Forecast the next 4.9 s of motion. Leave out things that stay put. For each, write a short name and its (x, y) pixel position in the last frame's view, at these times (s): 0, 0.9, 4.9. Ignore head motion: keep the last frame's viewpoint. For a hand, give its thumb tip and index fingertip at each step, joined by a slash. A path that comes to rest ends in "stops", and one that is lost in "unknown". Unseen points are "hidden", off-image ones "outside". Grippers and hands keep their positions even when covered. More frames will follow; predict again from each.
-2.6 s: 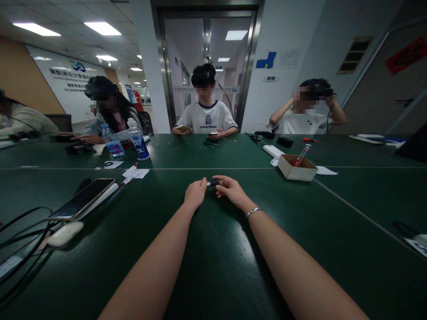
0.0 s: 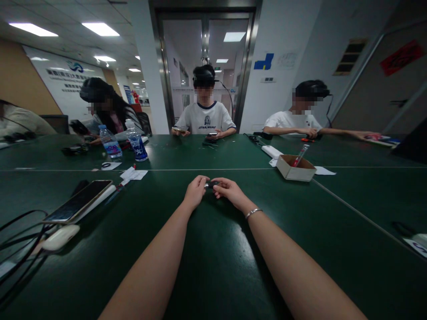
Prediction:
left hand: (205, 179)/(209, 179) (206, 182)/(210, 179) (150, 226)/(151, 199)
right hand: (212, 187)/(211, 181) (213, 188)/(211, 181) (203, 192)/(206, 190)

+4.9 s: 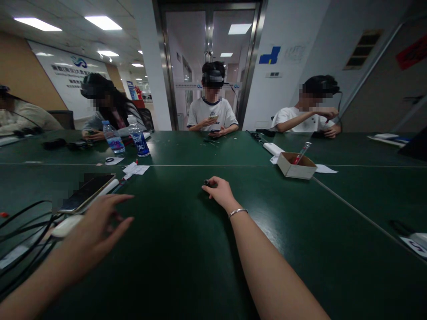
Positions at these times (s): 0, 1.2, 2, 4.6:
left hand: (149, 216)/(151, 192) (204, 179)/(203, 174) (204, 177)/(204, 175) (175, 265)/(192, 243)
right hand: (202, 187)/(205, 186) (207, 182)/(210, 176) (211, 177)/(212, 172) (212, 176)/(212, 172)

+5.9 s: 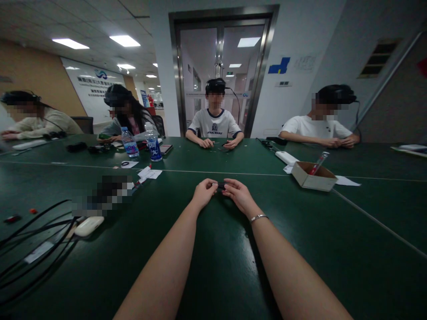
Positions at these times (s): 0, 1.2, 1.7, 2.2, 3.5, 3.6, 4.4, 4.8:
left hand: (217, 185)/(218, 184) (215, 178)/(214, 193) (215, 179)/(214, 193) (217, 183)/(216, 184) (214, 182)/(215, 180) stops

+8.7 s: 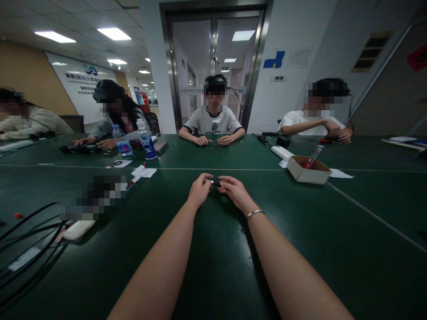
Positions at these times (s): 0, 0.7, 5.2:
small black USB flash drive: (216, 183) (216, 183) (171, 212)
left hand: (209, 181)/(212, 177) (210, 180)/(211, 176) (176, 218)/(180, 213)

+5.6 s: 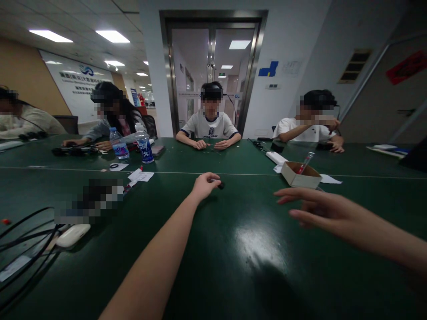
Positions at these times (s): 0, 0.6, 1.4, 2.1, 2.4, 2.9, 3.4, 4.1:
left hand: (220, 183)/(220, 180) (216, 182)/(214, 180) (211, 182)/(213, 180) (211, 180)/(213, 186) (211, 179)/(211, 189) (211, 179)/(210, 189) (211, 179)/(211, 189) (212, 183)/(214, 180)
right hand: (293, 212)/(283, 198) (217, 184)/(219, 180) (218, 185)/(220, 179) (218, 187)/(220, 180) (218, 187)/(219, 180) (217, 188)/(219, 181) (218, 188)/(219, 181) (219, 184)/(219, 180)

